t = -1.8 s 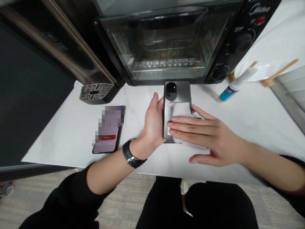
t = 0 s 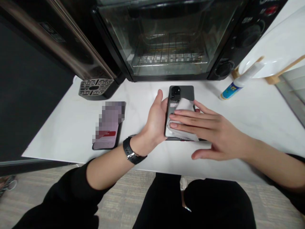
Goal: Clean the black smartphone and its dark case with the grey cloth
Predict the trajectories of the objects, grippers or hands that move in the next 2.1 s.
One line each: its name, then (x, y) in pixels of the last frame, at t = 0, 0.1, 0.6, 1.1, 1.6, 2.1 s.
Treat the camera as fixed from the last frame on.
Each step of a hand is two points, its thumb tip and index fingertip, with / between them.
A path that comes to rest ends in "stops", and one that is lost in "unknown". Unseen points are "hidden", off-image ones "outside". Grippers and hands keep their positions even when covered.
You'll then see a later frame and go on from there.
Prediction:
black smartphone with grey back: (181, 113) (180, 113) (184, 113) (197, 111) (202, 117) (199, 113)
grey cloth: (184, 118) (188, 109) (186, 119) (211, 87) (223, 85) (220, 84)
left hand: (164, 91)/(189, 92) (164, 91)/(188, 91) (169, 88)/(190, 90) (200, 99)/(209, 90) (214, 158)/(215, 98) (203, 137)/(215, 95)
right hand: (189, 158)/(173, 124) (191, 144)/(176, 114) (189, 154)/(172, 119) (192, 118)/(203, 73) (211, 113)/(216, 66) (214, 103)/(207, 73)

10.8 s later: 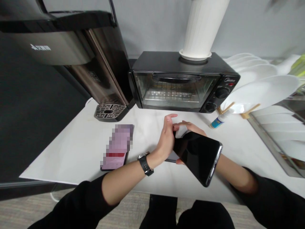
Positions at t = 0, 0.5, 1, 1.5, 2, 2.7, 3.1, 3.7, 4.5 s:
black smartphone with grey back: (196, 156) (196, 144) (195, 135) (194, 133) (193, 131) (195, 129) (192, 130) stops
grey cloth: (181, 130) (221, 131) (212, 130) (210, 135) (209, 138) (211, 121) (211, 130) (208, 130) (209, 138)
left hand: (168, 115)/(178, 117) (187, 119)/(186, 133) (189, 124)/(183, 136) (191, 123)/(186, 136) (189, 121)/(186, 134) (189, 121)/(186, 134) (189, 122)/(185, 136) (188, 121)/(183, 134) (189, 123)/(185, 135)
right hand: (175, 165)/(176, 132) (177, 155)/(219, 124) (182, 151)/(200, 122) (186, 147)/(204, 131) (188, 145)/(205, 133) (188, 141)/(208, 114) (192, 144)/(212, 123) (196, 139)/(201, 127) (198, 144)/(221, 134)

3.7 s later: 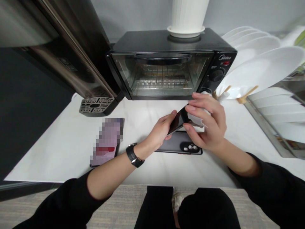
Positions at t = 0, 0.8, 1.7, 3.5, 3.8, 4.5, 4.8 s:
black smartphone with grey back: (183, 119) (183, 120) (189, 125) hidden hidden (195, 119) (183, 125)
grey cloth: (198, 116) (198, 126) (202, 121) (175, 112) (217, 109) (208, 96) (197, 122)
right hand: (186, 128)/(189, 113) (187, 133)/(209, 119) (183, 134)/(196, 116) (167, 141)/(168, 119) (178, 145)/(212, 98) (179, 136)/(204, 97) (184, 135)/(188, 120)

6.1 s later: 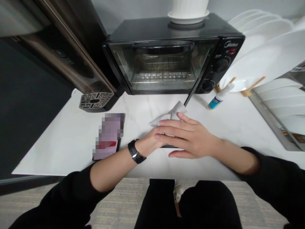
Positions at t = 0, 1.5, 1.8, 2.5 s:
black smartphone with grey back: (187, 102) (193, 100) hidden hidden
grey cloth: (169, 116) (177, 115) (181, 114) (179, 124)
right hand: (173, 148)/(160, 128) (181, 144)/(169, 120) (184, 139)/(168, 125) (189, 122)/(177, 114)

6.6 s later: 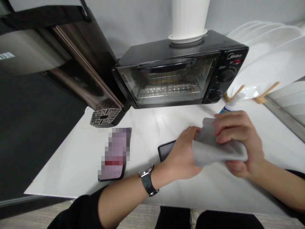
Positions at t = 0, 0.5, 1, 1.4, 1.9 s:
black smartphone with grey back: (202, 136) (201, 138) (199, 127) (206, 131) (197, 122)
grey cloth: (213, 146) (210, 119) (210, 108) (222, 100) (223, 105)
dark phone case: (165, 151) (204, 152) (188, 156) (191, 157) (191, 157)
left hand: (210, 158)/(206, 139) (209, 146)/(192, 123) (200, 144)/(185, 116) (205, 137)/(190, 144) (194, 126)/(182, 120)
right hand: (231, 163)/(216, 145) (216, 125)/(215, 101) (207, 114)/(202, 119) (228, 102)/(219, 115) (233, 95)/(208, 96)

